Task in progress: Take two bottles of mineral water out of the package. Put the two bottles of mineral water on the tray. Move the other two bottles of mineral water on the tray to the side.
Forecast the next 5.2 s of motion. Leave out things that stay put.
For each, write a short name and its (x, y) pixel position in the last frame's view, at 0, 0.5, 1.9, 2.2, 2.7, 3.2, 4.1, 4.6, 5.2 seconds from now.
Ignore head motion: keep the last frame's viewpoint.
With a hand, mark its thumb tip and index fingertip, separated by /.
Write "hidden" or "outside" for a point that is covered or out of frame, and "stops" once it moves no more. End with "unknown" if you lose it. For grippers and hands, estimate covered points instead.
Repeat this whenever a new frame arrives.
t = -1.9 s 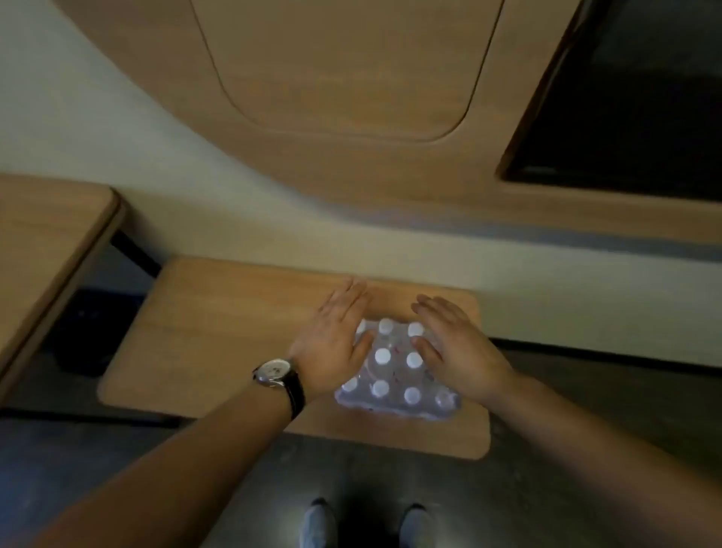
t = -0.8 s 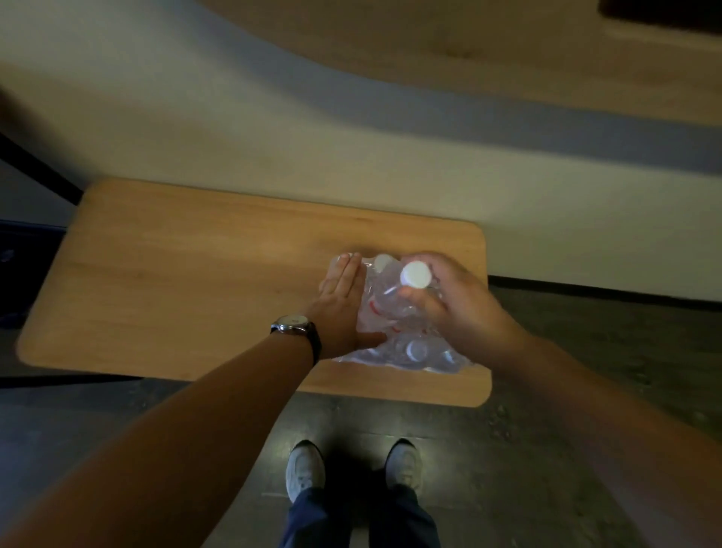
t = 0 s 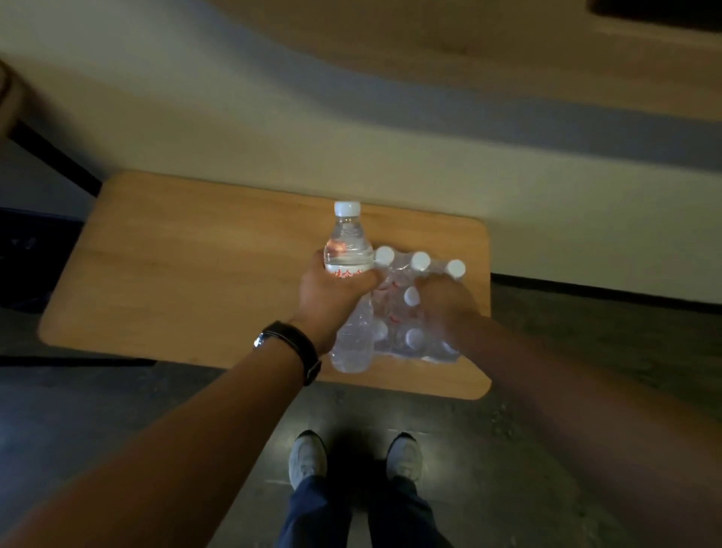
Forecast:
red-label water bottle with white cap: (351, 289) (309, 298) hidden hidden hidden outside outside stops
red-label water bottle with white cap: (410, 304) (423, 267) hidden hidden hidden outside outside stops
left hand: (381, 278)/(360, 257) (341, 257)/(308, 247) unknown
right hand: (415, 304)/(419, 289) (452, 168)/(442, 173) unknown

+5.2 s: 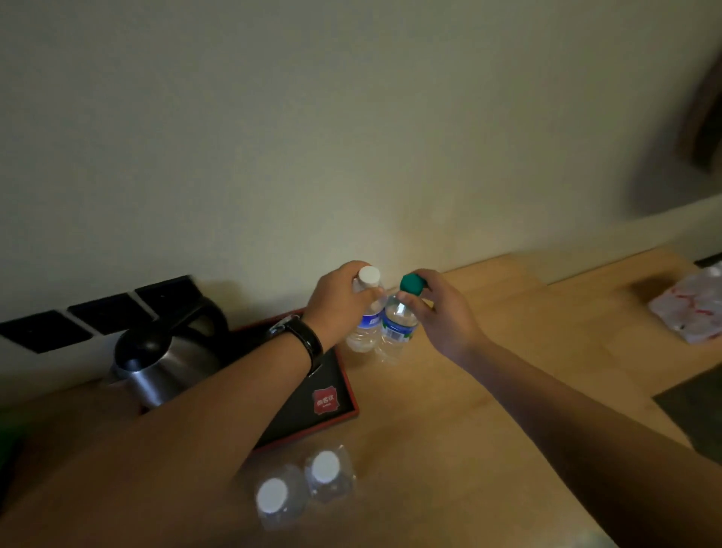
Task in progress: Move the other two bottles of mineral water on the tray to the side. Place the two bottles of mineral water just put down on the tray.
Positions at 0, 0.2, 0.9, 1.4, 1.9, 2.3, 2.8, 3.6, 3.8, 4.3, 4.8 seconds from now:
red-label water bottle with white cap: (281, 496) (281, 496) (281, 496) (281, 496) (281, 496) (287, 507) (275, 480) (265, 313) (266, 309) stops
red-label water bottle with white cap: (329, 473) (329, 473) (329, 473) (329, 473) (329, 473) (332, 484) (330, 485) (299, 303) (293, 300) stops
blue-label water bottle with white cap: (365, 312) (451, 329) (544, 367) (547, 360) (547, 360) (547, 360) (547, 360) hidden hidden hidden hidden
water bottle with green cap: (399, 320) (482, 337) (565, 386) (574, 377) (574, 377) (574, 377) (574, 377) hidden hidden hidden hidden
left hand: (381, 287)/(375, 270) (481, 310)/(476, 295) (593, 355)/(578, 326) (466, 339)/(456, 316) (292, 440)/(281, 408) (309, 498)/(285, 454) (276, 456)/(263, 440) (272, 291)/(265, 288) (270, 287)/(266, 286) (281, 304)/(258, 282) (281, 308)/(256, 278)
right hand: (400, 292)/(407, 277) (498, 313)/(506, 300) (606, 363)/(614, 346) (468, 343)/(464, 320) (292, 447)/(284, 422) (306, 501)/(305, 461) (309, 496)/(313, 470) (290, 287)/(295, 276) (287, 291)/(283, 278) (285, 289)/(287, 273) (288, 286)/(292, 271)

